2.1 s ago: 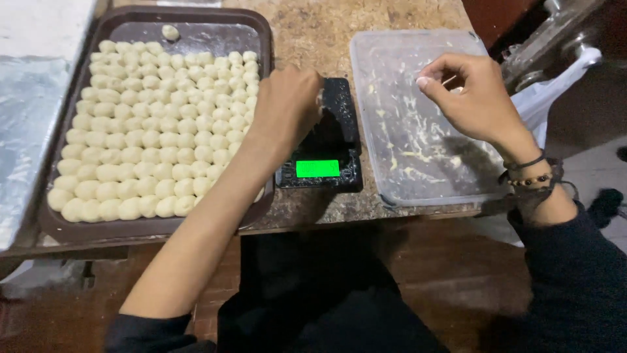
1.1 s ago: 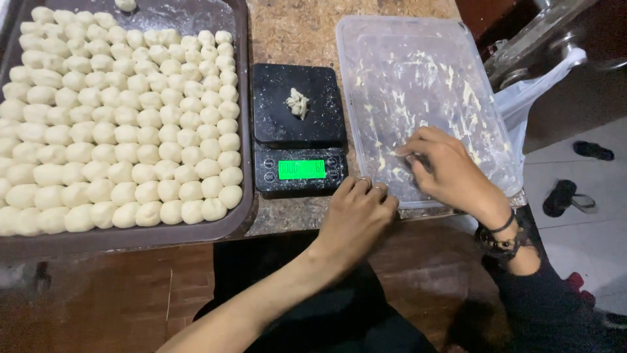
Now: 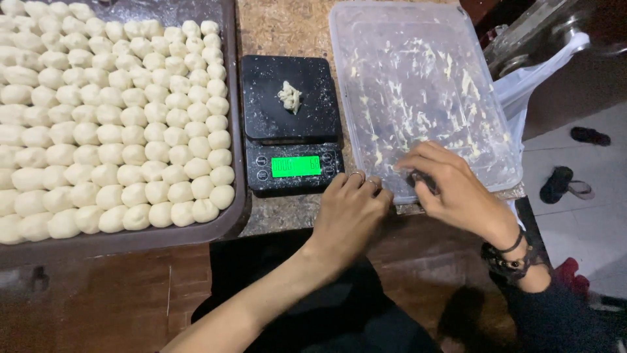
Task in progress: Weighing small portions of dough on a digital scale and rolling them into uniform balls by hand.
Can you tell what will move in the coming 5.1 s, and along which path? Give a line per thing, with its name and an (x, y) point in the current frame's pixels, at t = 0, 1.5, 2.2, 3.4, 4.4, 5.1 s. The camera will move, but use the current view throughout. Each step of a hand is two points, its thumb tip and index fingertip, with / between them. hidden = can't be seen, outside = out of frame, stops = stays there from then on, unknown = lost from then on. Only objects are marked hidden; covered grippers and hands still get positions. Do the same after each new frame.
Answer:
left hand: (378, 204)/(381, 200) (264, 91)/(276, 102) (378, 198)/(389, 195) (393, 200)/(389, 199) (376, 198)/(379, 205) (395, 198)/(388, 201)
right hand: (417, 179)/(398, 173) (462, 121)/(462, 116) (464, 150)/(446, 145) (459, 172)/(442, 156) (286, 104)/(292, 99) (483, 78)/(468, 62)

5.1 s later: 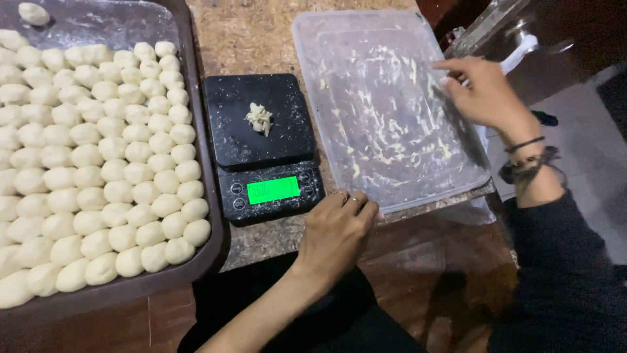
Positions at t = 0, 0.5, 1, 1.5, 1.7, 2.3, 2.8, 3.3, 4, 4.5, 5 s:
left hand: (375, 209)/(368, 212) (366, 211)/(369, 204) (371, 208)/(368, 211) (385, 213)/(369, 214) (382, 210)/(368, 207) (378, 211)/(369, 209) (377, 214)/(371, 211) (339, 130)/(319, 110) (244, 113)/(247, 97) (390, 222)/(389, 207) (389, 216)/(380, 206)
right hand: (446, 82)/(430, 66) (434, 74)/(411, 60) (440, 91)/(416, 86) (457, 79)/(430, 74) (458, 88)/(431, 77) (465, 119)/(437, 110) (465, 120)/(457, 116) (319, 107)/(341, 102) (270, 106)/(275, 96) (487, 93)/(463, 77) (463, 95)/(438, 82)

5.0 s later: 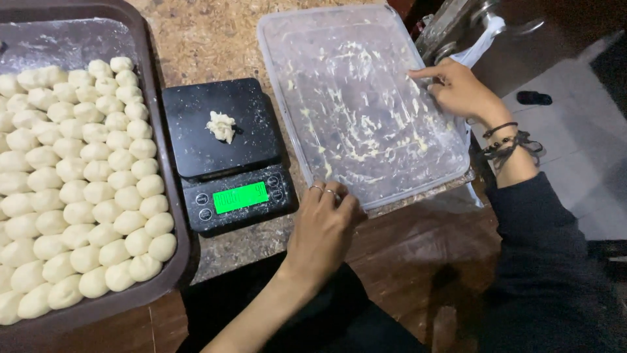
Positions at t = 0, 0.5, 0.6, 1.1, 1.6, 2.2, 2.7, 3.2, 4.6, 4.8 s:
right hand: (432, 86)/(407, 75) (443, 97)/(416, 91) (443, 106)/(418, 99) (456, 126)/(434, 117) (438, 107)/(416, 98) (436, 128)/(423, 126) (417, 111)/(403, 104) (418, 129)/(408, 118) (281, 51)/(291, 65) (380, 29)/(384, 32)

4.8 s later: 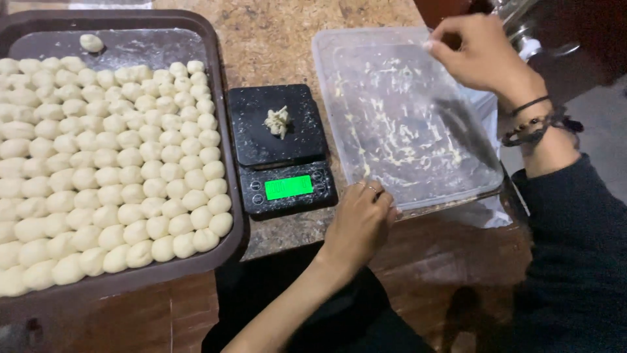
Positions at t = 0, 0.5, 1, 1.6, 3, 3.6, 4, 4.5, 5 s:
right hand: (426, 44)/(429, 46) (422, 74)/(402, 66) (420, 73)/(417, 77) (420, 69)/(411, 80) (414, 70)/(395, 76) (378, 77)/(368, 87) (366, 69)/(377, 84) (272, 123)/(280, 118) (274, 119)/(281, 104)

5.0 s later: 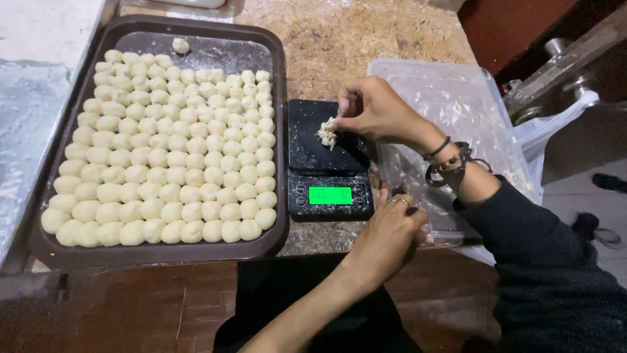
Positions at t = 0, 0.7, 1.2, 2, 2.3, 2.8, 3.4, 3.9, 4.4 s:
left hand: (428, 242)/(424, 226) (430, 239)/(427, 224) (423, 236)/(425, 226) (419, 242)/(421, 231) (427, 241)/(424, 228) (352, 177)/(348, 164) (342, 123)/(329, 117) (330, 119)/(334, 118) (345, 151)/(346, 114)
right hand: (330, 132)/(339, 119) (487, 84)/(483, 82) (478, 129)/(466, 110) (466, 118)/(462, 116) (461, 123)/(459, 120) (417, 130)/(415, 127) (347, 128)/(347, 133) (372, 107)/(369, 116) (445, 122)/(441, 117)

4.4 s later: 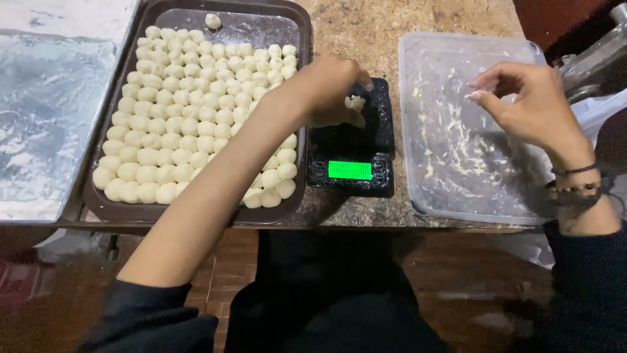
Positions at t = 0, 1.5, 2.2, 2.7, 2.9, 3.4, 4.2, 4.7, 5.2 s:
small ragged lump of dough: (355, 103) (355, 103) (355, 103) (355, 103) (355, 103) (355, 103) (353, 75) (303, 140) hidden
left hand: (365, 121)/(369, 83) (355, 97)/(344, 99) (358, 98)/(349, 86) (366, 76)/(360, 75) (362, 71)/(351, 72) (284, 204)/(281, 191) (290, 147)/(289, 121) (266, 88)/(321, 73) (316, 104)/(388, 86)
right hand: (476, 92)/(472, 87) (365, 94)/(372, 106) (382, 89)/(380, 98) (458, 110)/(467, 102) (476, 100)/(475, 99) (442, 111)/(441, 90) (349, 84)/(352, 59) (320, 139)/(316, 93) (310, 156)/(278, 72)

